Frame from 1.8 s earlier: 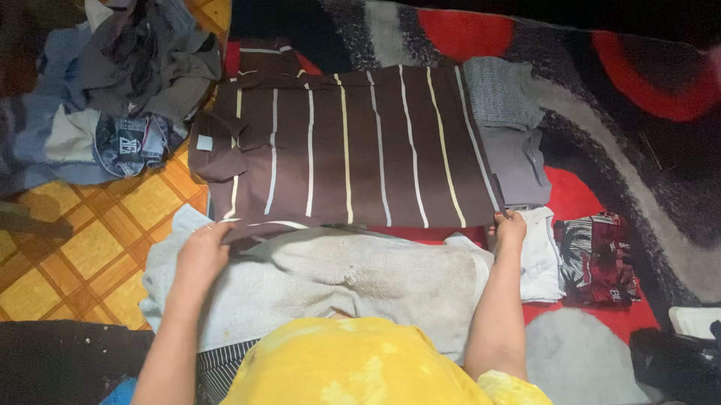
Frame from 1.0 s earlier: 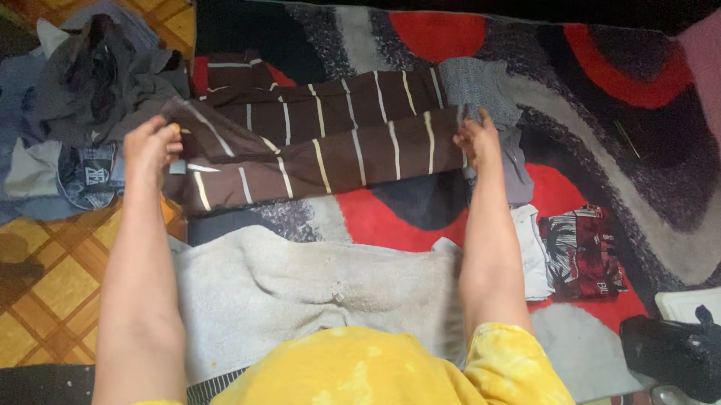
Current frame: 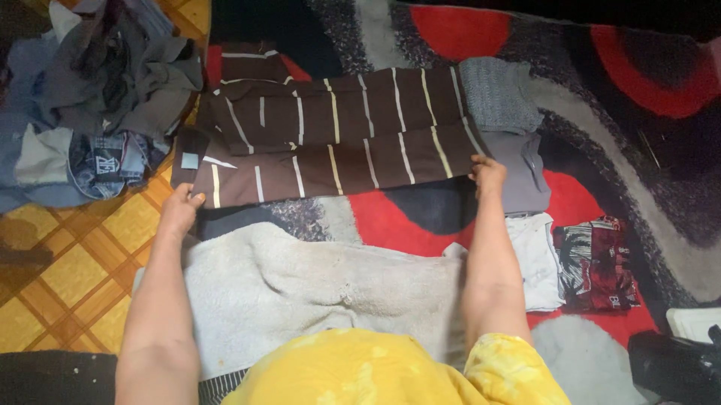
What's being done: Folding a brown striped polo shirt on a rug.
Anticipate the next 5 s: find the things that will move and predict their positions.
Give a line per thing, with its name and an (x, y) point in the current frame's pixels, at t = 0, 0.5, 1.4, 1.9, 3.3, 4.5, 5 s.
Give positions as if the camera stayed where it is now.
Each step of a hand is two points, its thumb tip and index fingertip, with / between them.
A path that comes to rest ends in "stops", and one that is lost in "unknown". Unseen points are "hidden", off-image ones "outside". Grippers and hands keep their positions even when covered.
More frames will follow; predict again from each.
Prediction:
brown striped polo shirt: (332, 139) (327, 159) (337, 167) (337, 170) (325, 160) (324, 167) (330, 176)
left hand: (203, 195)/(197, 188) (200, 213)/(193, 203) (209, 177)/(212, 168) (222, 190)/(223, 188) (330, 219)/(346, 199) (229, 181)/(245, 184) (222, 177)/(236, 175)
right hand: (474, 168)/(473, 155) (477, 211)/(472, 201) (299, 159)/(289, 143) (314, 177)/(315, 152) (456, 191)/(478, 184) (337, 161)/(338, 143) (294, 145)/(302, 139)

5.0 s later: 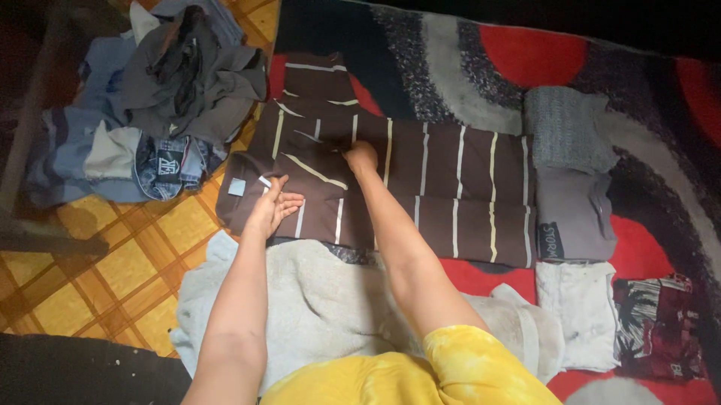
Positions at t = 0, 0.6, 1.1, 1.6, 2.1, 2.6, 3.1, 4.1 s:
left hand: (274, 179)/(286, 176) (259, 171)/(280, 177) (274, 195)/(271, 156) (318, 207)/(312, 178) (319, 194)/(313, 171) (297, 149)/(281, 131) (280, 89)/(281, 90) (250, 174)/(257, 173)
right hand: (343, 150)/(351, 143) (351, 211)/(346, 201) (341, 193)/(339, 176) (321, 218)/(324, 188) (453, 164)/(469, 145) (515, 139)/(523, 123) (528, 148)/(528, 134) (530, 191)/(527, 181)

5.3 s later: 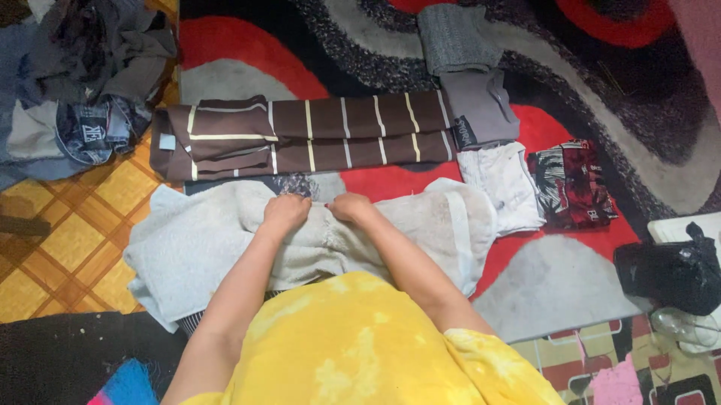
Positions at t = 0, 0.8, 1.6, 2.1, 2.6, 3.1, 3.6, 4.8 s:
brown striped polo shirt: (304, 136) (304, 136) (296, 144) (298, 146) (300, 157) (298, 159) (294, 161) (301, 161)
light gray towel: (313, 236) (332, 253) (312, 224) stops
left hand: (308, 199)/(301, 206) (344, 219)/(344, 212) (225, 185)/(215, 166) (221, 180)/(214, 178) (223, 188)/(218, 188) (278, 186)/(285, 163) (276, 186)/(282, 168) (190, 167)/(172, 170)
right hand: (325, 206)/(341, 213) (529, 210)/(537, 213) (409, 164)/(412, 146) (414, 157)/(416, 147) (415, 161)/(417, 161) (403, 161)/(415, 144) (414, 178)/(419, 157) (407, 177)/(418, 180)

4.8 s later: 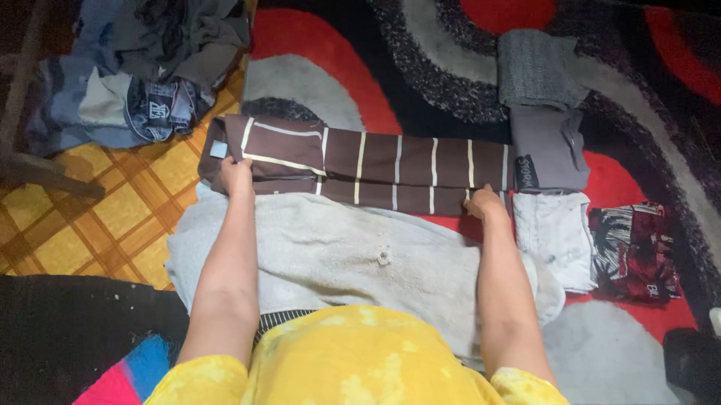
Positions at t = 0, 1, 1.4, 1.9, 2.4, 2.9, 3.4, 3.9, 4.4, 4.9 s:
left hand: (247, 156)/(229, 156) (245, 135)/(242, 123) (252, 147)/(226, 139) (270, 147)/(250, 142) (260, 142)/(255, 139) (234, 162)/(236, 155) (239, 158)/(239, 155) (245, 147)/(243, 138) (246, 153)/(245, 143) (246, 139)/(248, 134)
right hand: (464, 202)/(474, 206) (465, 207)/(481, 204) (463, 210)/(480, 206) (474, 205)/(480, 202) (317, 166)/(315, 156) (323, 188)/(322, 172) (342, 187)/(339, 177) (344, 191)/(338, 182) (340, 194)/(336, 185) (341, 197)/(336, 187)

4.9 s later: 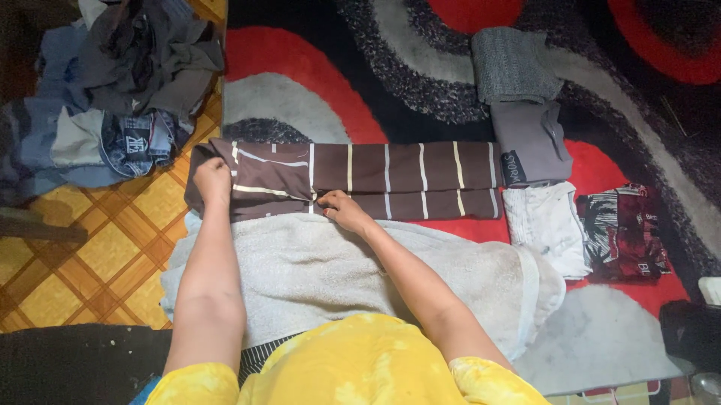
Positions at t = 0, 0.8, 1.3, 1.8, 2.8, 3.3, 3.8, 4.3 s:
brown striped polo shirt: (346, 180) (345, 180) (348, 180) (343, 182) (334, 178) stops
left hand: (223, 164)/(224, 159) (236, 176)/(223, 154) (245, 196)/(220, 148) (314, 184)/(305, 158) (343, 200)/(344, 182) (351, 212)/(354, 188) (350, 212)/(345, 186) (347, 210)/(347, 188)
right hand: (324, 212)/(318, 203) (323, 212)/(317, 201) (295, 204)/(298, 175) (321, 187)/(328, 161) (471, 189)/(466, 176) (483, 190)/(488, 191) (471, 193)/(482, 193) (461, 178)/(460, 166)

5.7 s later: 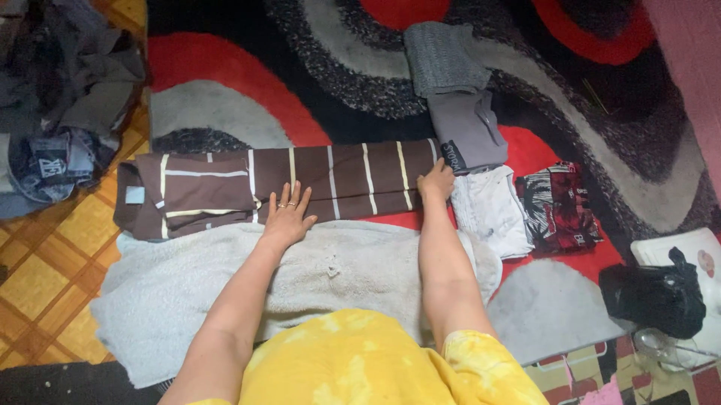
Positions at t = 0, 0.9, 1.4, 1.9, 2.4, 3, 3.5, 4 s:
brown striped polo shirt: (288, 186) (288, 186) (285, 184) (244, 188) stops
left hand: (315, 217)/(308, 188) (314, 217)/(308, 188) (292, 188)/(288, 175) (249, 164)/(267, 170) (272, 175)/(259, 164) (265, 176)/(256, 164) (266, 183)/(253, 169) (271, 192)/(246, 157)
right hand: (418, 176)/(444, 157) (426, 166)/(443, 166) (408, 145)/(417, 136) (303, 193)/(308, 158) (362, 200)/(374, 173) stops

